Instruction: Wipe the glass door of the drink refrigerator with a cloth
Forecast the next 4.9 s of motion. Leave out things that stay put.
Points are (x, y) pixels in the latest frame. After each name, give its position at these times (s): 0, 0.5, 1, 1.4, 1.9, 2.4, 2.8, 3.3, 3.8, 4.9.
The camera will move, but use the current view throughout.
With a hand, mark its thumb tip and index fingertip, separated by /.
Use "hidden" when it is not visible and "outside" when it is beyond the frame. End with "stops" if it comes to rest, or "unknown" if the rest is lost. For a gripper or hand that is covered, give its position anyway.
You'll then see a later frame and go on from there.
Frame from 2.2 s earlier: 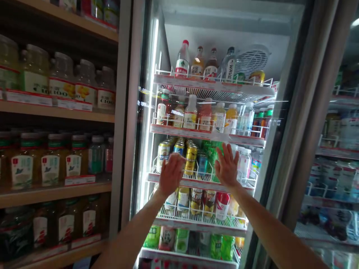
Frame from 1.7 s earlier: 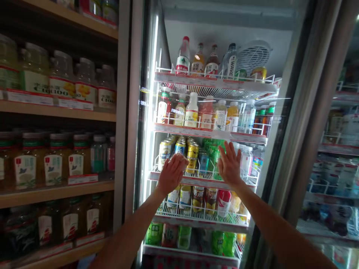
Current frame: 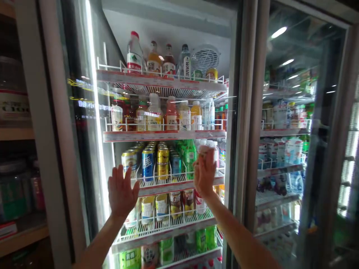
small pale wiping cloth: (206, 155) (189, 154) (219, 139) (225, 126) (223, 111) (192, 108) (195, 102) (173, 104) (183, 102) (177, 147)
left hand: (138, 181)/(129, 169) (138, 181)/(130, 170) (129, 148)/(114, 134) (128, 141)/(112, 127) (127, 141)/(110, 126) (125, 141)/(109, 125) (121, 119)/(111, 104) (123, 118)/(112, 103) (123, 120)/(113, 104) (144, 151)/(136, 135)
right hand: (200, 169)/(201, 156) (197, 164)/(194, 153) (212, 149)/(210, 138) (210, 139)/(214, 126) (209, 126)/(210, 114) (198, 120)/(193, 109) (198, 114)/(194, 104) (181, 115)/(174, 103) (181, 117)/(175, 103) (188, 152)/(179, 143)

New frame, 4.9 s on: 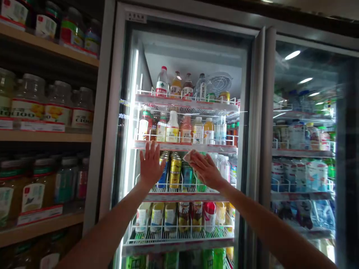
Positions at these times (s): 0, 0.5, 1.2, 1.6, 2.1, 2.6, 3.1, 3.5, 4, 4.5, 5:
small pale wiping cloth: (191, 158) (191, 175) (220, 168) (226, 170) (216, 207) (227, 197) (237, 175) (224, 166) (193, 184) (175, 188) (161, 155)
left hand: (164, 158)/(160, 144) (165, 174)/(163, 160) (178, 191)/(180, 176) (184, 196)/(185, 179) (194, 218)/(193, 199) (196, 206)/(198, 189) (197, 206)/(201, 191) (186, 200)/(189, 185) (163, 197)/(163, 181) (149, 195)/(146, 180) (130, 194)/(126, 178)
right hand: (201, 163)/(194, 154) (198, 182)/(189, 173) (221, 184)/(214, 174) (227, 188)/(220, 178) (224, 209)/(214, 203) (232, 205)/(223, 197) (237, 197)/(231, 187) (222, 192)/(216, 180) (197, 199)/(190, 187) (182, 196)/(173, 185) (165, 175)/(155, 167)

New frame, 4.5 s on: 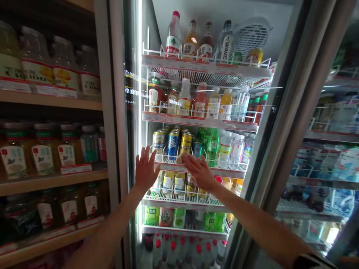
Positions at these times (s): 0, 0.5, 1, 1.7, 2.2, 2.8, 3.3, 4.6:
small pale wiping cloth: (184, 159) (171, 126) (136, 147) (198, 129) (199, 142) (251, 100) (216, 96) (206, 68)
left hand: (159, 163)/(156, 149) (142, 160)/(137, 146) (126, 162)/(119, 147) (153, 158)/(152, 144) (167, 131)/(164, 116) (168, 117)/(161, 102) (162, 99)/(153, 84) (160, 104)/(155, 87)
right hand: (190, 167)/(182, 157) (174, 146)/(164, 137) (148, 159)/(132, 151) (195, 152)/(188, 141) (210, 144)/(201, 135) (236, 116)/(239, 101) (226, 104)/(222, 89) (198, 96)/(192, 81)

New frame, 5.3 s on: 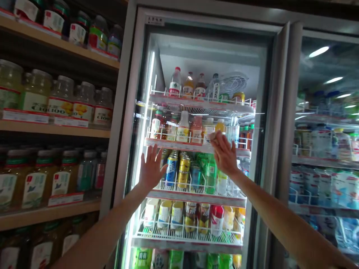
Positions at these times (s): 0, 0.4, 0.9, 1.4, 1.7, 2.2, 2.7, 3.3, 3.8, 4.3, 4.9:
small pale wiping cloth: (214, 138) (216, 156) (186, 150) (182, 149) (176, 125) (178, 114) (181, 118) (204, 147) (190, 158) (172, 163) (144, 163)
left hand: (167, 163)/(162, 149) (171, 181)/(168, 166) (186, 166)/(187, 154) (176, 141)/(175, 135) (179, 125)/(175, 115) (182, 117)/(182, 107) (184, 125)/(185, 115) (199, 152)/(205, 143) (186, 165)/(192, 154) (170, 171)/(174, 160) (158, 170)/(153, 158)
right hand: (212, 158)/(206, 147) (214, 177)/(207, 165) (191, 165)/(185, 154) (218, 156)/(215, 145) (222, 155)/(221, 144) (224, 154)/(222, 144) stops

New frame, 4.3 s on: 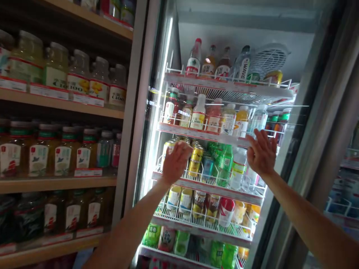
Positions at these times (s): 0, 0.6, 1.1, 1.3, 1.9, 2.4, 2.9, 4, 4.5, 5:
small pale wiping cloth: (185, 149) (156, 147) (157, 156) (186, 167) (174, 149) (164, 145) (175, 166) (195, 188) (200, 178) (201, 179)
left hand: (183, 158)/(187, 147) (170, 155)/(166, 143) (169, 166)/(166, 153) (183, 175)/(187, 164) (184, 158)/(183, 145) (173, 156)/(169, 144) (180, 176)/(176, 163) (188, 193)/(193, 183) (205, 189)/(207, 178) (185, 197)/(183, 181)
right hand: (249, 147)/(246, 136) (249, 147)/(246, 135) (247, 152)/(248, 138) (247, 153)/(248, 139) (241, 163)/(241, 149) (242, 168)/(242, 154) (244, 172)/(245, 157) (243, 169)/(242, 155) (243, 174)/(240, 160) (196, 192)/(194, 183)

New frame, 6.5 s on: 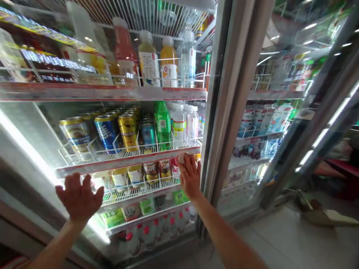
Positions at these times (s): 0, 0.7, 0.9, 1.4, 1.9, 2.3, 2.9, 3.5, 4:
small pale wiping cloth: (185, 159) (195, 157) (196, 163) (161, 181) (155, 196) (176, 194) (172, 195) (151, 208) (114, 197)
left hand: (104, 186)/(89, 177) (104, 187)/(88, 177) (105, 188)/(88, 179) (106, 192)/(91, 180) (103, 220)/(90, 224) (103, 221)/(91, 227) (104, 221)/(92, 226) (103, 224)/(93, 225) (67, 236)/(55, 231)
right hand: (181, 171)/(177, 162) (192, 168)/(189, 158) (183, 177)/(182, 167) (167, 188)/(164, 181) (152, 204)/(147, 199) (166, 198)/(166, 191) (170, 202)/(169, 194) (150, 212)/(142, 210) (118, 213)/(103, 210)

